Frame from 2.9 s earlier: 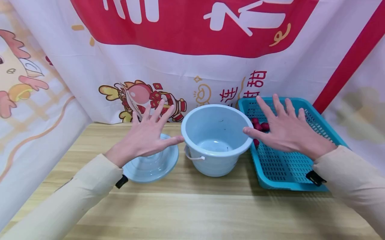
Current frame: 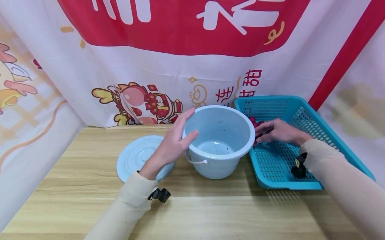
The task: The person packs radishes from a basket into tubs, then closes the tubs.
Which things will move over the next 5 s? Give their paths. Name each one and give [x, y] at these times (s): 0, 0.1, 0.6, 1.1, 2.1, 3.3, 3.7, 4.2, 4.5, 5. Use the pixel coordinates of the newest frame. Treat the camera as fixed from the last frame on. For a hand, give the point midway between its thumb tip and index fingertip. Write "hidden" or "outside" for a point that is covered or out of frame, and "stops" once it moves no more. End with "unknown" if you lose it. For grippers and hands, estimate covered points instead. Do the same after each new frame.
small red radish: [255, 143] [255, 143] [256, 133] [256, 123] [231, 105] [214, 122] [213, 124] [213, 130] [197, 149] [197, 149]
right hand: [250, 136] [249, 137] [249, 139] [252, 122] [229, 102] [211, 122] [211, 124] [211, 124] [211, 123] [212, 120]

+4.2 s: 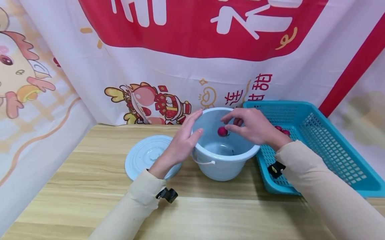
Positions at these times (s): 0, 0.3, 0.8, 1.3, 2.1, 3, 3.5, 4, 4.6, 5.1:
small red radish: [223, 131] [206, 149] stops
small red radish: [281, 139] [281, 139] [281, 139] [281, 139] [281, 139] [281, 139] [281, 139] [278, 137] [274, 122] [262, 107]
right hand: [221, 126] [220, 125] [222, 122] [255, 107] [276, 90] [278, 121] [279, 134] [276, 137] [270, 121] [262, 105]

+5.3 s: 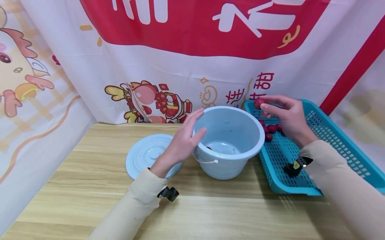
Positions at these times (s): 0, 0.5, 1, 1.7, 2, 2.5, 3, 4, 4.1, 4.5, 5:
small red radish: [259, 103] [242, 107] [230, 114] [227, 122] [226, 123] [220, 143] stops
right hand: [258, 101] [241, 105] [229, 112] [225, 123] [225, 123] [226, 123] [233, 117] [265, 118] [264, 120] [265, 129] [264, 134]

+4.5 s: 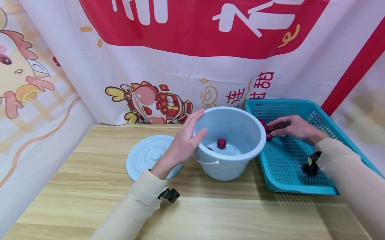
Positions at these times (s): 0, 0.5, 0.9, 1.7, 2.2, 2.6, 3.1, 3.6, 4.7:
small red radish: [269, 137] [268, 136] [269, 136] [270, 121] [266, 107] [252, 99] [231, 113] [227, 118] [227, 121]
right hand: [265, 129] [265, 134] [263, 135] [265, 118] [262, 105] [249, 98] [228, 113] [224, 119] [224, 121]

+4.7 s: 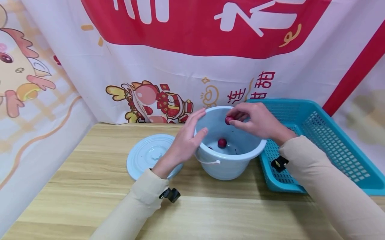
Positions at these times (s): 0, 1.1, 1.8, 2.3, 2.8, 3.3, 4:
small red radish: [229, 120] [227, 150] stops
right hand: [225, 121] [226, 120] [257, 105] [279, 110] [282, 120] [283, 126] [282, 131]

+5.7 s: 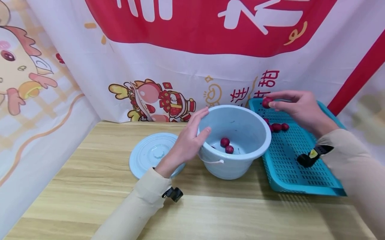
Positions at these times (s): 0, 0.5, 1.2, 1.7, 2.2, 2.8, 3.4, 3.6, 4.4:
small red radish: [267, 103] [239, 112] [233, 125] [233, 128] [234, 134] hidden hidden hidden hidden
right hand: [265, 99] [236, 108] [229, 126] [227, 128] [229, 128] [229, 127] [240, 114] [250, 109] [276, 110]

